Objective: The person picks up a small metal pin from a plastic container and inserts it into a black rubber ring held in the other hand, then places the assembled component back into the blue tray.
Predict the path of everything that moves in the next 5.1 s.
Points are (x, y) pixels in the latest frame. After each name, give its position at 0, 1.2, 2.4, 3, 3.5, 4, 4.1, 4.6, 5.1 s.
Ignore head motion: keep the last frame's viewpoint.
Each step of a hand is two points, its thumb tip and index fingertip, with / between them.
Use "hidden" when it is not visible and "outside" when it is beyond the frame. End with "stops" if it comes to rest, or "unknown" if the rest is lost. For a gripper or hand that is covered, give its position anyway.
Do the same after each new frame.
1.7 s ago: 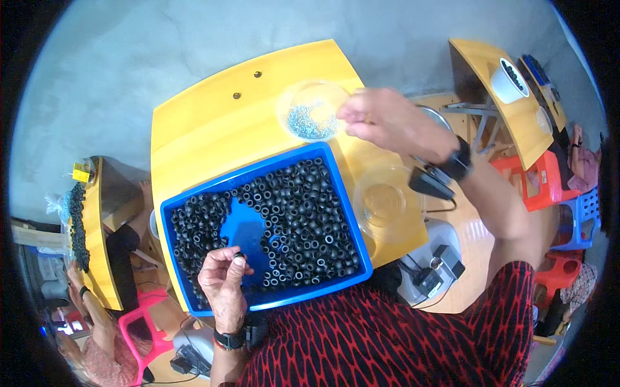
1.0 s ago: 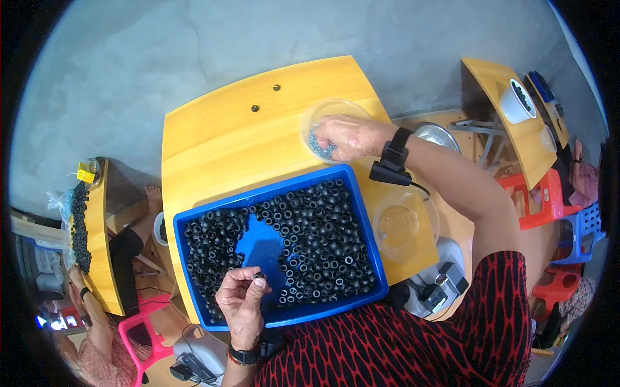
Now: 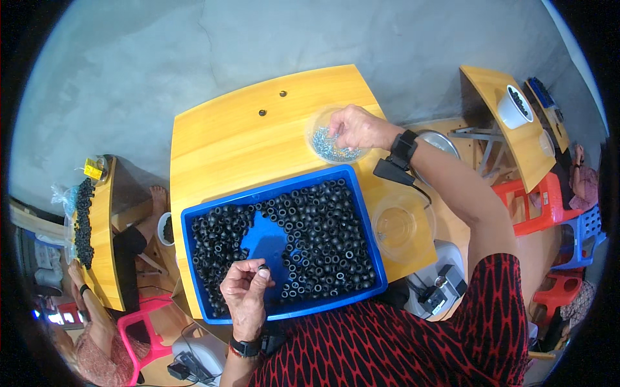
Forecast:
clear plastic bowl: (402, 225) (402, 225) (402, 225) (402, 225) (398, 228) (405, 217) (404, 213) (399, 216) (394, 220)
bunch of small metal pins: hidden hidden (381, 167) (409, 239) (409, 239) (406, 226) (406, 222) (399, 220) (390, 223)
right hand: (339, 144)/(332, 137) (342, 154)/(337, 148) (377, 176)/(376, 171) (412, 224)/(406, 220) (424, 216)/(423, 200) (428, 201)/(423, 189) (427, 201)/(422, 190) (421, 204)/(418, 192) (409, 215)/(409, 212)

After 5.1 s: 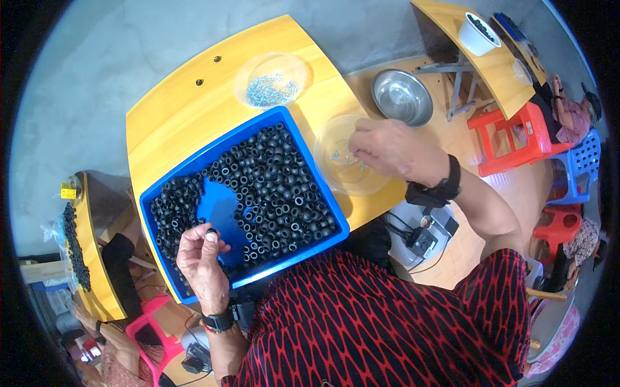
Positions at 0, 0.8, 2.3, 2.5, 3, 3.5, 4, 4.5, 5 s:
black rubber ring: (212, 231) (213, 232) (220, 231) (220, 232) (221, 231) (216, 234) (178, 252) (150, 266) (166, 263)
small metal pin: hidden hidden (229, 216) (219, 222) (217, 226) (215, 229) hidden hidden hidden
left hand: (211, 233)/(207, 227) (213, 233)/(209, 228) (220, 236)/(215, 226) (221, 236)/(216, 226) (221, 236)/(216, 229) (216, 239)/(212, 228) (219, 236)/(215, 229) (150, 272)/(141, 263) (168, 268)/(160, 262)
right hand: (363, 149)/(364, 145) (359, 159)/(357, 154) (236, 209)/(217, 201) (229, 214)/(209, 211) (228, 235)/(205, 231) (222, 227)/(200, 222) (222, 239)/(203, 238) (227, 217)/(219, 210) (213, 211)/(206, 205)

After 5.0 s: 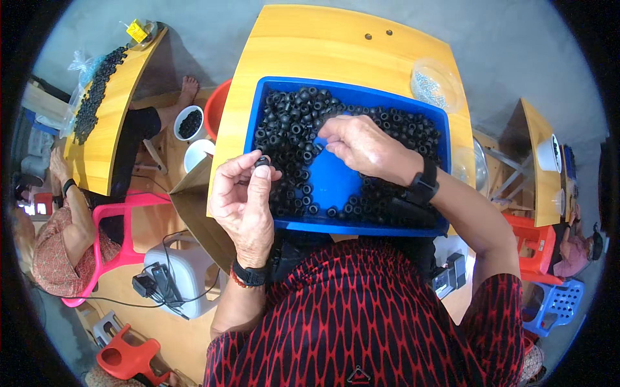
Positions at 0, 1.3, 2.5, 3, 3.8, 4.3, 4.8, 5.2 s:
black rubber ring: (263, 162) (355, 179) (360, 183) (356, 183) (361, 177) (364, 179) (357, 178) (353, 171)
left hand: (262, 167)/(253, 155) (352, 181)/(353, 169) (351, 176)/(356, 172) (351, 177)/(352, 175) (355, 175)/(357, 179) (361, 183)/(357, 184) (360, 184)/(357, 183) (350, 174)/(348, 174)
right hand: (333, 146)/(328, 137) (378, 176)/(374, 170) (372, 177)/(366, 174) (367, 197)/(364, 173) (375, 188)/(380, 181) (374, 192)/(378, 177) (366, 192)/(372, 179) (360, 188)/(358, 163)

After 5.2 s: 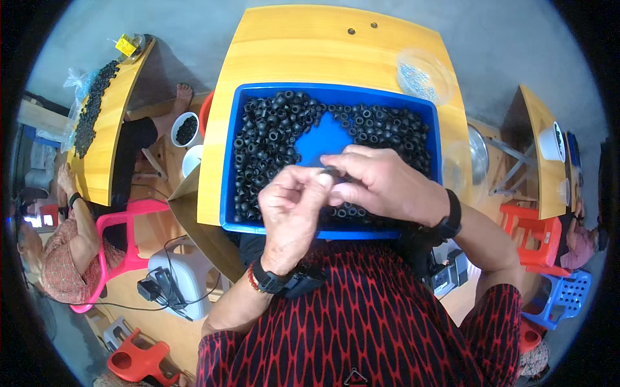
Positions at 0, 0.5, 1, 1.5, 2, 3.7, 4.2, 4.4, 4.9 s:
black rubber ring: hidden hidden hidden hidden (311, 193) (338, 172) (349, 175) (353, 174) (348, 181)
small metal pin: hidden hidden hidden hidden hidden (452, 175) (411, 169) (388, 171) (361, 175)
left hand: (326, 178)/(325, 177) (169, 221)/(168, 219) (201, 220)/(206, 217) (191, 221)/(188, 218) (286, 202)/(281, 180) (334, 172)/(334, 163) (351, 176)/(350, 168) (352, 176)/(353, 164) (343, 186)/(344, 170)
right hand: (339, 191)/(336, 165) (311, 163)/(314, 157) (317, 166)/(317, 153) (306, 170)/(304, 158) (322, 203)/(316, 187) (458, 180)/(458, 175) (417, 174)/(415, 165) (396, 175)/(395, 163) (374, 176)/(374, 169)

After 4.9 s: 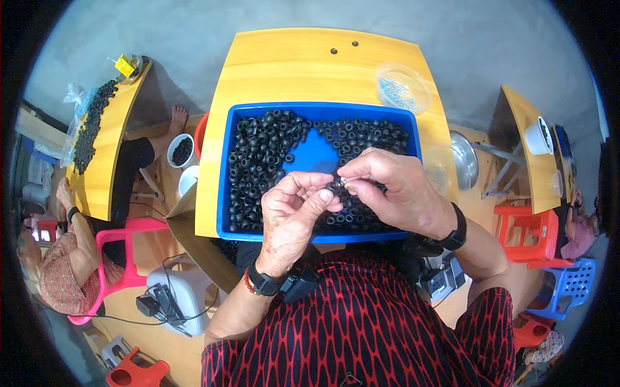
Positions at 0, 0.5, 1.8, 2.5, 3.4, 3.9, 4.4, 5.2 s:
black rubber ring: (332, 189) (324, 191) (249, 171) (296, 178) (313, 180) (311, 180) (311, 180) (317, 183)
left hand: (328, 193)/(328, 179) (321, 194)/(322, 183) (246, 174)/(242, 166) (292, 181)/(293, 170) (313, 182)/(311, 174) (312, 182)/(310, 179) (312, 179)/(312, 174) (310, 181)/(312, 180)
right hand: (356, 181)/(353, 173) (341, 189)/(336, 179) (304, 180)/(303, 177) (325, 167)/(318, 165) (328, 172)/(321, 170) (321, 170)/(316, 174) (320, 174)/(316, 172) (325, 180)/(314, 173)

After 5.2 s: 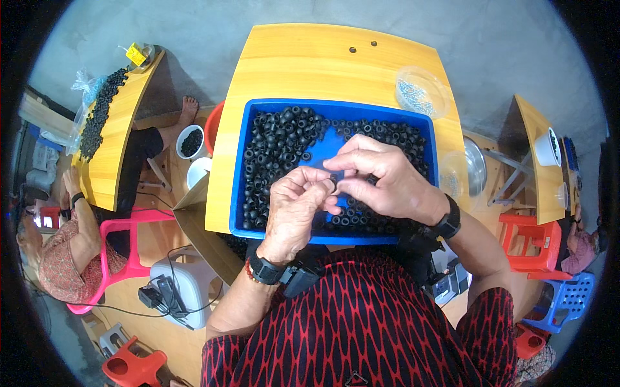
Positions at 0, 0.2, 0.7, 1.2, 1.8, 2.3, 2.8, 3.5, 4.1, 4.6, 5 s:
black rubber ring: (334, 183) (336, 186) (336, 187) (335, 187) (340, 181) (332, 181) (332, 179) (313, 172) hidden hidden hidden
left hand: (327, 181)/(329, 180) (330, 183)/(332, 179) (333, 185)/(336, 180) (329, 183)/(331, 182) (333, 180)/(335, 179) (332, 186)/(333, 184) (330, 183)/(331, 180) (309, 177)/(308, 173) (198, 223)/(197, 222) (181, 217)/(175, 213) (320, 206)/(313, 194)
right hand: (344, 181)/(333, 173) (344, 181)/(336, 177) (344, 183)/(341, 181) (344, 198)/(334, 178) (341, 195)/(350, 178) (337, 197)/(342, 176) (337, 195)/(336, 170) (326, 187)/(318, 158) (315, 165)/(316, 154) (325, 180)/(327, 166) (338, 214)/(339, 203)

